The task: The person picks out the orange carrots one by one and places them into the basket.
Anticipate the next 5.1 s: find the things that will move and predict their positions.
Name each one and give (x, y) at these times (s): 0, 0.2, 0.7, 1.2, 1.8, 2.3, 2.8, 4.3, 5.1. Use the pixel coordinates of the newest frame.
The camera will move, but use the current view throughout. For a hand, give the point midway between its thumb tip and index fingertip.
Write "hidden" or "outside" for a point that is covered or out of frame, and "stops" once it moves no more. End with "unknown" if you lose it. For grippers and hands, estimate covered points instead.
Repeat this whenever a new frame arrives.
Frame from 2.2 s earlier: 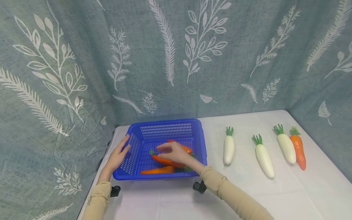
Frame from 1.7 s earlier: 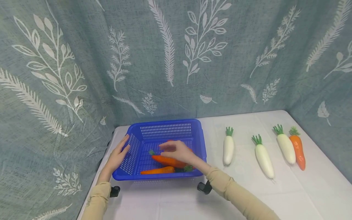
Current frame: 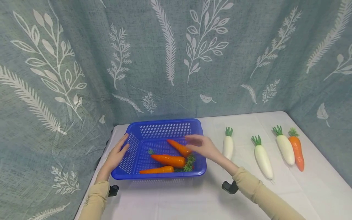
right hand: (179, 141) (183, 139) (195, 134) (207, 132) (224, 133) (243, 131) (265, 128) (286, 140) (285, 141)

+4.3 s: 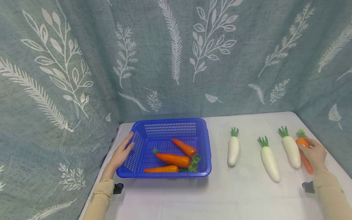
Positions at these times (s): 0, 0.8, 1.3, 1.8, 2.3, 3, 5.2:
plump orange carrot with light green leaves: (306, 154) (306, 154) (306, 155) (307, 155) (309, 153) (309, 151) (273, 139)
right hand: (294, 142) (293, 142) (294, 143) (295, 142) (296, 140) (296, 138) (260, 126)

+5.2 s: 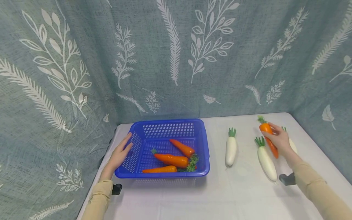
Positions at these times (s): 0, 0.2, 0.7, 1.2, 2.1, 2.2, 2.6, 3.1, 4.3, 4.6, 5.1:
plump orange carrot with light green leaves: (269, 139) (266, 138) (254, 138) (242, 139) (219, 143) (216, 143) (207, 145) (196, 146) (168, 154) (164, 161) (164, 167)
right hand: (257, 126) (253, 126) (241, 126) (228, 127) (204, 130) (201, 130) (193, 132) (183, 133) (152, 145) (147, 153) (147, 164)

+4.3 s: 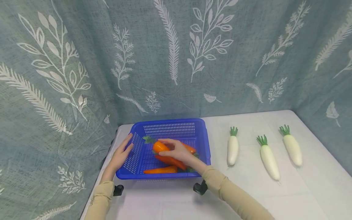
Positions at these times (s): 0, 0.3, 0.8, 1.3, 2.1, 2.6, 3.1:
plump orange carrot with light green leaves: (168, 155) (165, 161) (165, 167) stops
right hand: (152, 145) (148, 154) (148, 164) (149, 165) (150, 162) (150, 161) unknown

